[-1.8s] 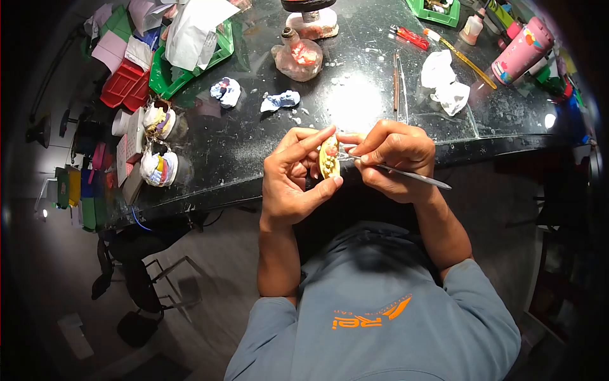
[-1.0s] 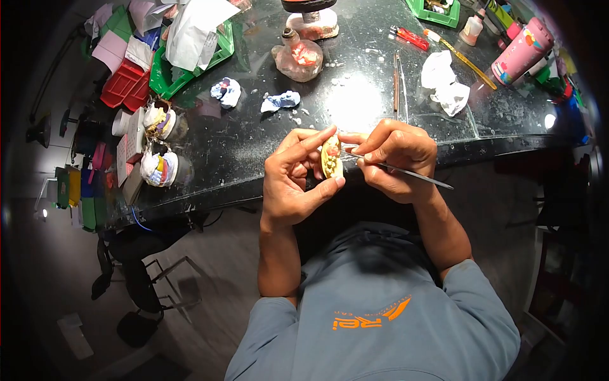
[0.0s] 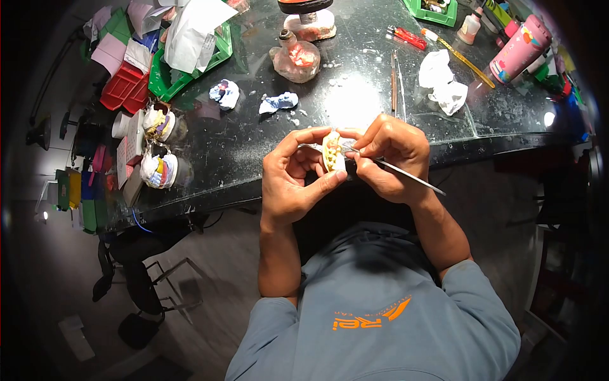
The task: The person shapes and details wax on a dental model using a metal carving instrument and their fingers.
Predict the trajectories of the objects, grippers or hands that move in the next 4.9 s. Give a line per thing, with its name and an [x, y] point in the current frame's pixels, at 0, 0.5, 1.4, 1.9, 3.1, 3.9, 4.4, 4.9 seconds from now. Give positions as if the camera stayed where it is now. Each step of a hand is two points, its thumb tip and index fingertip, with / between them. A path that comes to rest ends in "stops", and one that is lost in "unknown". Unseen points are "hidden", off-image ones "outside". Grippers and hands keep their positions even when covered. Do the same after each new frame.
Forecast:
left hand: [344, 174]/[329, 130] [333, 174]/[328, 128] [334, 175]/[327, 127] [332, 173]/[327, 127] [339, 173]/[325, 126] [344, 172]/[323, 128] [344, 165]/[313, 138] [345, 165]/[311, 140]
right hand: [358, 156]/[365, 156] [363, 151]/[370, 149] [361, 153]/[371, 154] [360, 150]/[367, 149] [356, 151]/[359, 148] [361, 151]/[367, 153] [351, 164]/[364, 161] [348, 168]/[360, 164]

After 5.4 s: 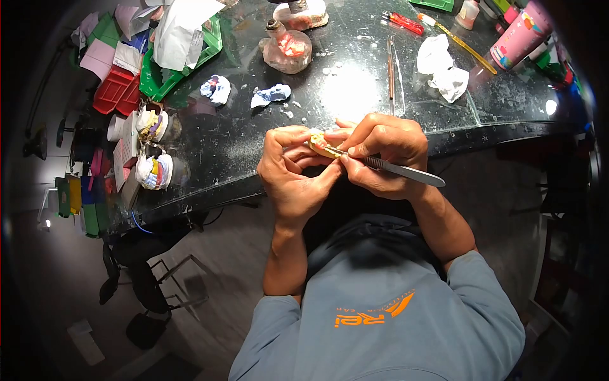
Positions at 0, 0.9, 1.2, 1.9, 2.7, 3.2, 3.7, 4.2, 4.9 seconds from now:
metal carving scalpel: [386, 165] [385, 164] [385, 163] [387, 162] [388, 162] [389, 161] [388, 161] [390, 154] [396, 155]
left hand: [344, 157]/[305, 133] [345, 156]/[306, 134] [345, 157]/[308, 133] [345, 157]/[312, 133] [343, 158]/[314, 132] [344, 158]/[315, 132] [343, 157]/[316, 131] [345, 161]/[318, 126] [330, 164]/[321, 118]
right hand: [343, 161]/[357, 156] [341, 157]/[355, 154] [344, 155]/[358, 154] [347, 155]/[359, 155] [348, 156]/[362, 153] [348, 154]/[360, 152] [349, 155]/[362, 152] [352, 143]/[361, 143] [358, 145]/[366, 145]

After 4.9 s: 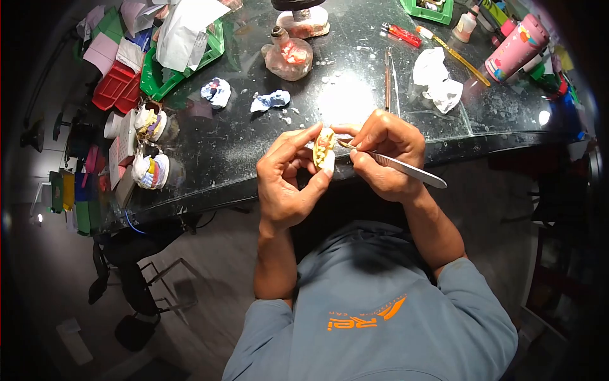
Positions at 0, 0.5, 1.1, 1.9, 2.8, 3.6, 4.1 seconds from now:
yellow dental model with pink wax: [324, 150] [317, 152] [321, 156] [324, 153] [304, 150] [313, 152] [311, 153]
metal carving scalpel: [391, 162] [387, 158] [388, 168] [385, 174] [370, 175] [386, 170] [384, 170]
left hand: [327, 169]/[320, 125] [323, 156]/[317, 129] [326, 158]/[317, 145] [329, 158]/[318, 156] [310, 147]/[304, 134] [317, 151]/[315, 139] [316, 150]/[314, 137]
right hand: [355, 152]/[362, 152] [354, 151]/[356, 148] [352, 155]/[360, 156] [349, 155]/[360, 157] [341, 156]/[341, 155] [349, 155]/[353, 155] [346, 158]/[348, 155]

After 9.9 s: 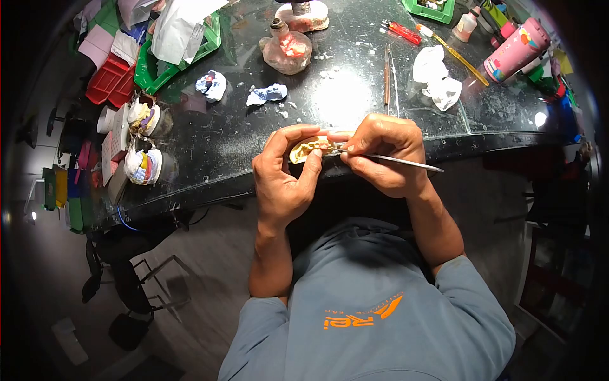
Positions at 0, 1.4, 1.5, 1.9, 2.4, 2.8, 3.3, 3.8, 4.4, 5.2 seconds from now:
yellow dental model with pink wax: [311, 149] [312, 148] [312, 148] [313, 148] [312, 148] [312, 147] [313, 146] [313, 142] [327, 142] [322, 142]
right hand: [349, 154]/[355, 156] [350, 154]/[356, 154] [349, 154]/[355, 154] [348, 154]/[353, 152] [348, 156]/[355, 154] [347, 156]/[354, 154] [351, 143]/[356, 142] [353, 145]/[362, 146] [353, 143]/[359, 142] [349, 154]/[356, 153]

